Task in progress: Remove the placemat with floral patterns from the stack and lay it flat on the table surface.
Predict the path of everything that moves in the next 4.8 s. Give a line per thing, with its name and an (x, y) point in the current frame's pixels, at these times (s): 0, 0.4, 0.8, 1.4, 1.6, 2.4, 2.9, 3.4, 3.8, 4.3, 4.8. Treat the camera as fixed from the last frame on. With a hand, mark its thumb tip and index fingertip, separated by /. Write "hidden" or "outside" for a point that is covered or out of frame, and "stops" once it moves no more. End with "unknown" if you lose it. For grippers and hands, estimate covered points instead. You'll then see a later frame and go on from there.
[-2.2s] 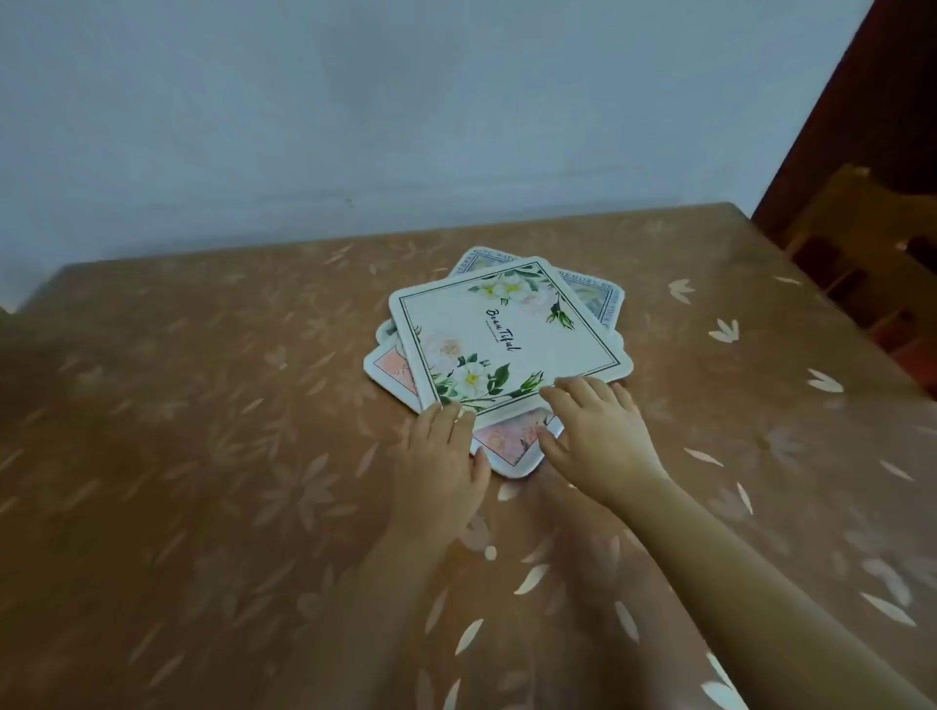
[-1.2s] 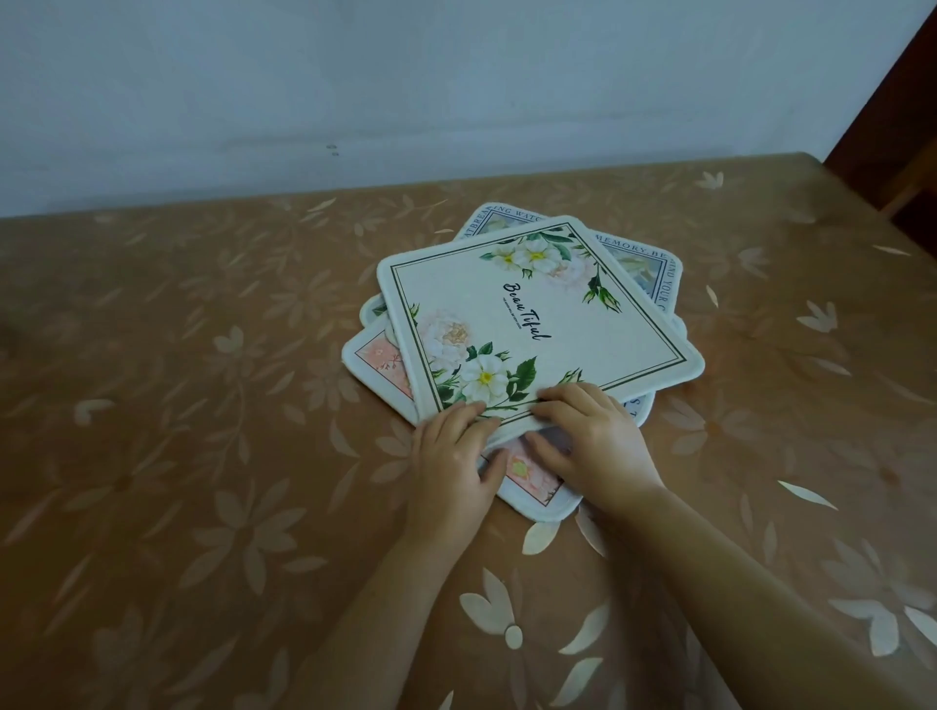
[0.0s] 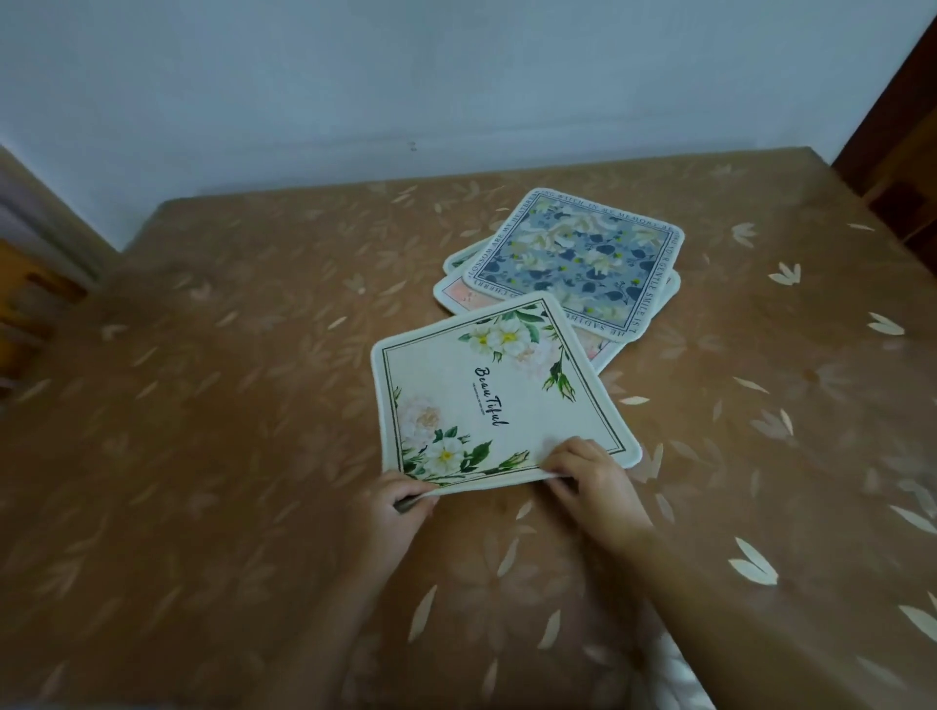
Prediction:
white floral "Beautiful" placemat: (495, 392) (392, 452) (233, 490) (163, 512) (177, 507) (223, 500) (243, 499) (192, 510) (198, 508) (203, 507) (207, 506)
left hand: (435, 499)/(439, 495) (320, 550)/(319, 536) (160, 599)/(164, 584) (137, 620)/(132, 619) (142, 636)/(144, 622) (222, 623)/(224, 612) (204, 606)/(199, 597) (171, 638)/(165, 630) (117, 650)/(106, 636) (122, 645)/(113, 642) (124, 642)/(112, 642)
right hand: (547, 478)/(545, 472) (450, 532)/(447, 525) (300, 572)/(298, 562) (184, 610)/(181, 602) (223, 605)/(221, 601) (255, 637)/(253, 625) (255, 647)/(265, 634) (238, 642)/(244, 629) (235, 651)/(236, 641) (233, 644)/(244, 638) (238, 641)/(246, 637)

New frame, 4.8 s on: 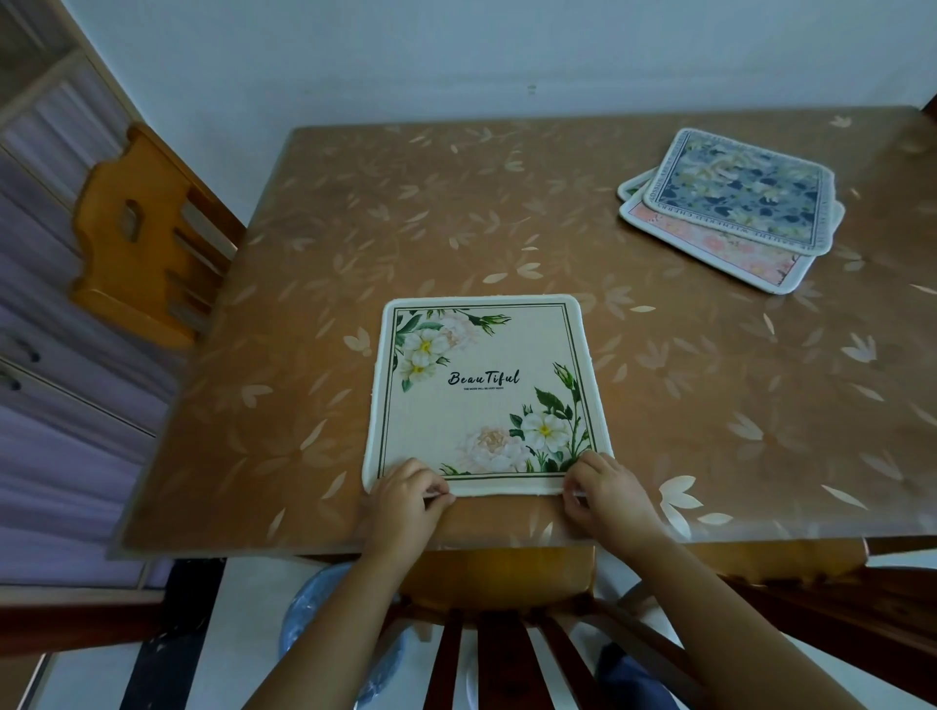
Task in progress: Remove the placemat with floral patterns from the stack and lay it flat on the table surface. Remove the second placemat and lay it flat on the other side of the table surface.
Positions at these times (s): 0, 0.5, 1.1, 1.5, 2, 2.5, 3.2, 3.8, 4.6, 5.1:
left hand: (451, 495)/(445, 494) (443, 488)/(426, 467) (474, 458)/(457, 413) (472, 386)/(462, 349) (465, 330)/(451, 302) (451, 387)/(436, 347) (498, 492)/(478, 467) (595, 467)/(584, 426) (862, 368)/(841, 330) (869, 309)/(854, 284)
right hand: (569, 486)/(571, 484) (577, 503)/(586, 472) (486, 463)/(497, 409) (475, 386)/(486, 342) (481, 325)/(504, 294) (520, 394)/(539, 349) (510, 482)/(526, 428) (640, 467)/(628, 423) (907, 371)/(889, 328) (914, 303)/(897, 272)

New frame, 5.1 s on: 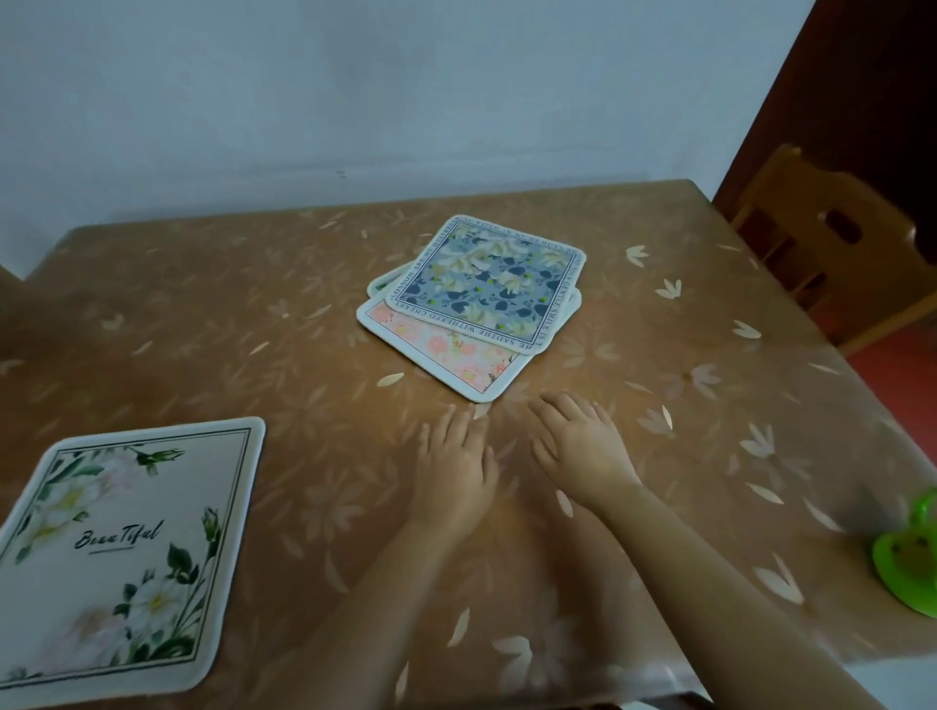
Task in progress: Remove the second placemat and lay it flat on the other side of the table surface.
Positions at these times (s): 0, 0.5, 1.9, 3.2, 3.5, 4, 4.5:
blue floral placemat: (489, 278) (489, 278) (491, 280) (516, 429) (515, 475) (508, 503) (509, 499)
left hand: (487, 446)/(484, 414) (493, 406)/(491, 384) (491, 392)/(495, 372) (500, 522)/(504, 510) (514, 593)/(516, 581) (527, 632)/(525, 622) (488, 648)/(491, 627)
right hand: (535, 435)/(530, 398) (528, 386)/(523, 358) (524, 345)/(514, 334) (603, 538)/(584, 527) (622, 595)/(607, 585) (616, 625)/(606, 603) (576, 622)/(562, 603)

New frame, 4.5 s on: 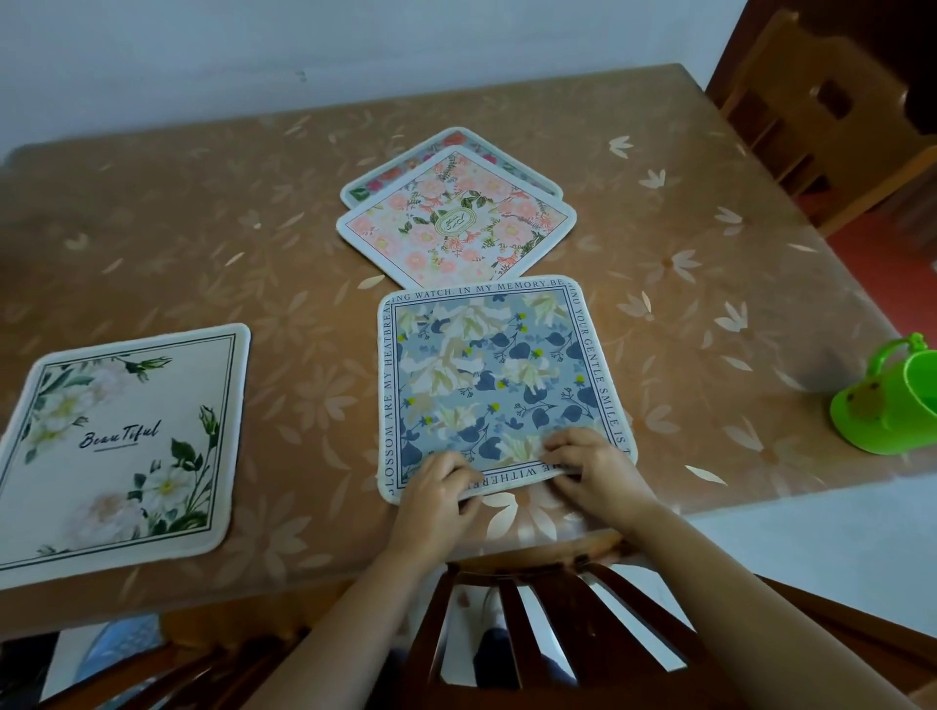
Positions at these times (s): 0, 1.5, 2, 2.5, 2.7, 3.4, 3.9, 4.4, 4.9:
blue floral placemat: (493, 379) (537, 368) (560, 368) (570, 368) (571, 367) (559, 373) (464, 387) (486, 366) (503, 359)
left hand: (477, 501)/(479, 483) (542, 477)/(536, 471) (543, 466)/(546, 468) (545, 468)/(550, 455) (550, 458)/(553, 449) (525, 452)/(532, 446) (486, 475)/(485, 471) (473, 479)/(477, 470) (528, 462)/(525, 459)
right hand: (556, 474)/(543, 460) (558, 479)/(557, 477) (644, 475)/(633, 468) (674, 466)/(661, 458) (621, 488)/(617, 469) (589, 472)/(577, 461) (538, 460)/(528, 456) (566, 438)/(563, 434) (546, 458)/(549, 457)

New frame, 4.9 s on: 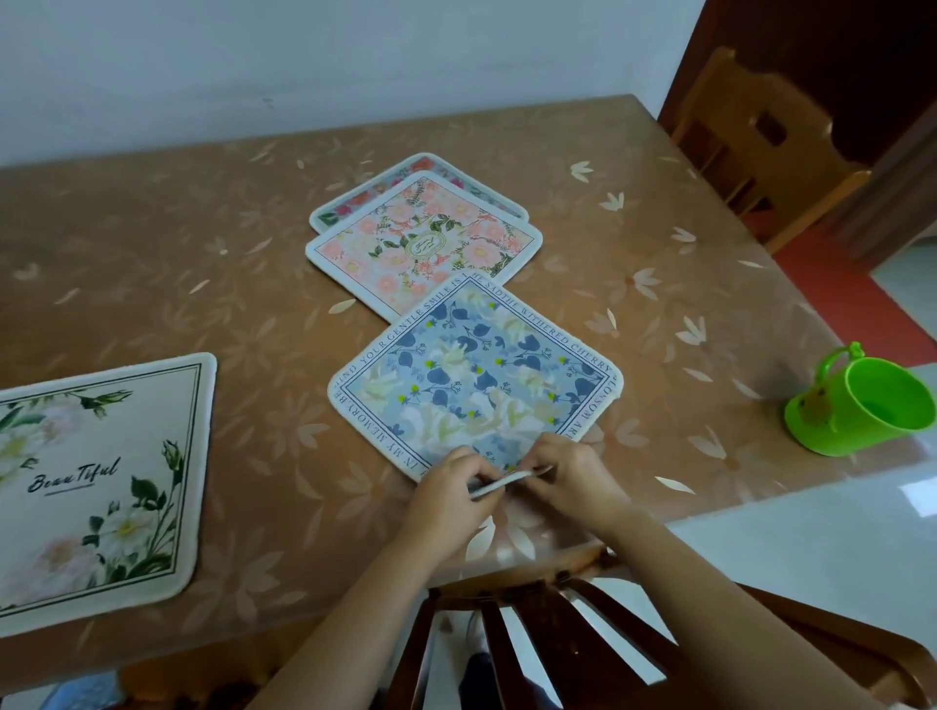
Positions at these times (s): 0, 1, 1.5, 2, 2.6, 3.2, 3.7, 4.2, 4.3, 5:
blue floral placemat: (474, 381) (504, 372) (502, 376) (496, 395) (501, 386) (505, 402) (507, 407) stops
left hand: (503, 482)/(500, 479) (482, 471)/(488, 459) (476, 465)/(485, 459) (495, 501)/(502, 491) (465, 516)/(464, 501) (473, 536)/(467, 531) (472, 544)/(466, 539) stops
right hand: (520, 476)/(523, 476) (587, 465)/(586, 461) (552, 485)/(553, 476) (553, 503)/(554, 485) (582, 491)/(589, 479) (589, 503)/(595, 494) (590, 508)/(597, 500) (596, 515)/(603, 505) stops

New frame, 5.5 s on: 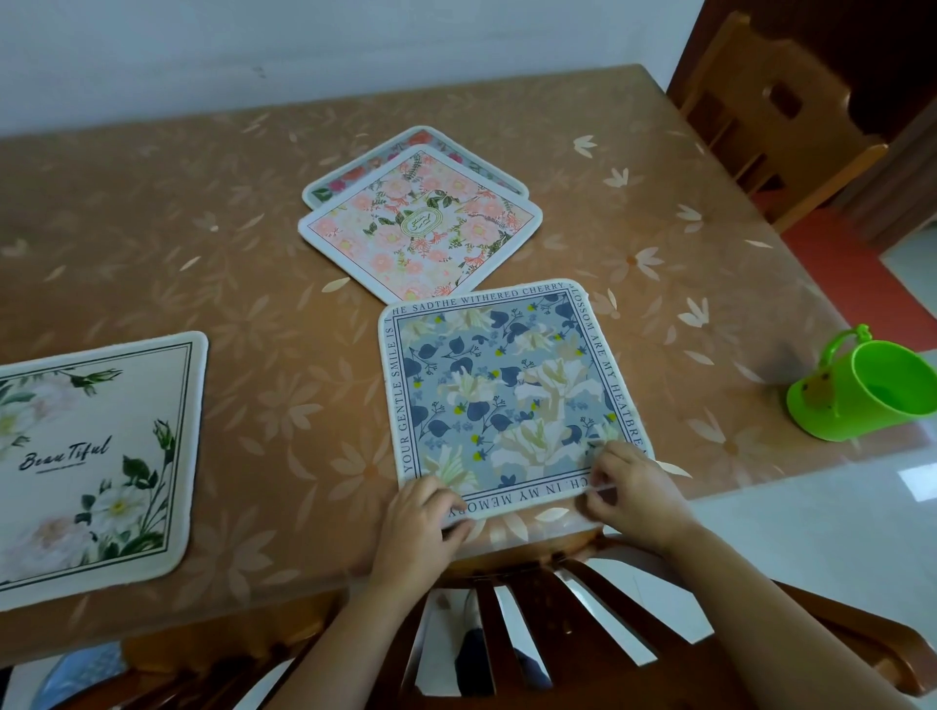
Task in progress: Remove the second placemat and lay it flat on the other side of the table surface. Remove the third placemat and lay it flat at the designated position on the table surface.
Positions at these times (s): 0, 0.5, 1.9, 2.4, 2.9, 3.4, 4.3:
left hand: (470, 528)/(459, 513) (508, 489)/(493, 439) (485, 422)/(461, 377) (501, 501)/(478, 445) (492, 585)/(475, 521) (641, 701)/(617, 618) outside
right hand: (591, 495)/(599, 482) (502, 468)/(506, 413) (541, 406)/(561, 363) (511, 480)/(533, 429) (538, 566)/(540, 494) (707, 707)/(706, 610) outside

